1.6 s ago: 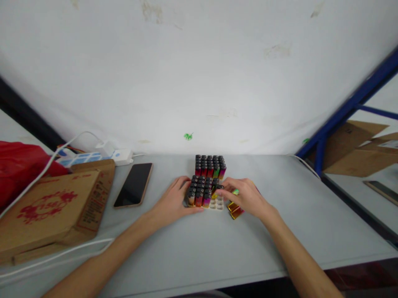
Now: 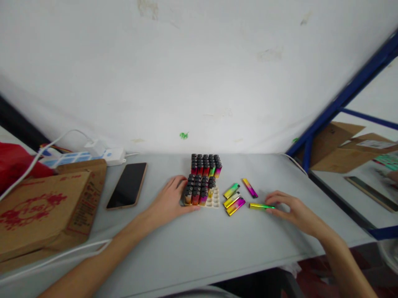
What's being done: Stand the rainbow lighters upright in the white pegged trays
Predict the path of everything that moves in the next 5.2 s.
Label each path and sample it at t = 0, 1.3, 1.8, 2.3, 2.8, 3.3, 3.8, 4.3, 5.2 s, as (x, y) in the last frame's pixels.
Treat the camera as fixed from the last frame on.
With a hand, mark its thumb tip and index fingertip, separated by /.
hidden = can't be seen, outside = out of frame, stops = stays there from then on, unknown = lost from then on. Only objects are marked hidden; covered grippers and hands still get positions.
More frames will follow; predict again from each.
green and gold lighter: (261, 207) (231, 177) (232, 175) (223, 187) (214, 191) stops
purple and gold lighter: (250, 188) (250, 188) (250, 188) (250, 188) (250, 188) (250, 188) (249, 178) (247, 160) (230, 181)
right hand: (266, 208)/(265, 208) (222, 169)/(229, 184) (227, 162)/(224, 183) (218, 184)/(222, 190) (213, 192)/(217, 197) (242, 169)/(247, 176) (245, 181)/(251, 182) (243, 159)/(244, 162) (222, 167)/(230, 187)

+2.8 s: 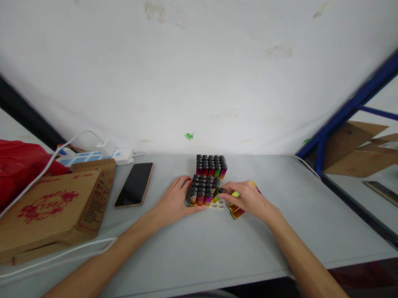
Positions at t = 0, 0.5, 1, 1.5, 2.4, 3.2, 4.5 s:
purple and gold lighter: (256, 188) (256, 188) (256, 180) (254, 162) (238, 184) (234, 186) (215, 193)
left hand: (204, 208)/(198, 187) (204, 207)/(199, 186) (204, 207)/(198, 186) (203, 207)/(198, 186) (204, 204)/(198, 183) (203, 200)/(196, 183) (204, 200)/(197, 184)
right hand: (218, 194)/(222, 198) (248, 170)/(254, 178) (251, 184)/(257, 184) (249, 161)/(250, 163) (227, 169)/(235, 189) (225, 175)/(222, 186) (241, 181)/(242, 184)

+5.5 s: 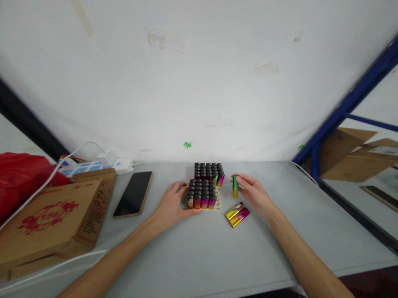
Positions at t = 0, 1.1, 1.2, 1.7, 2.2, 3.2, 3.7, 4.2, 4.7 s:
purple and gold lighter: (212, 201) (208, 209) (209, 209) (208, 209) (209, 208) (208, 209) (209, 208) stops
green and gold lighter: (235, 186) (238, 187) (239, 188) (235, 190) (231, 187) (218, 193) (219, 192) stops
silver and gold lighter: (234, 210) (234, 210) (234, 210) (234, 210) (234, 210) (234, 210) (234, 209) (233, 186) (242, 188)
right hand: (235, 178)/(232, 178) (234, 175)/(239, 195) (233, 177)/(239, 196) (230, 181)/(237, 197) (229, 177)/(220, 188) (218, 194)/(215, 188) (236, 204)/(236, 201) (238, 185)/(238, 183) (238, 175)/(235, 179)

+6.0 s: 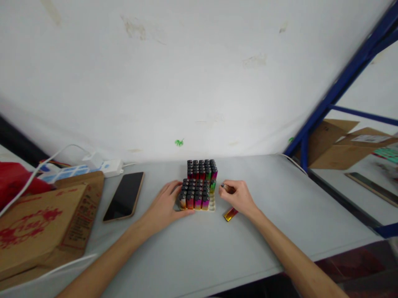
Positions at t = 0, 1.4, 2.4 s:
silver and gold lighter: (224, 187) (214, 191) (212, 191)
right hand: (216, 189)/(232, 195) (210, 192)/(217, 198) (231, 215)/(233, 210)

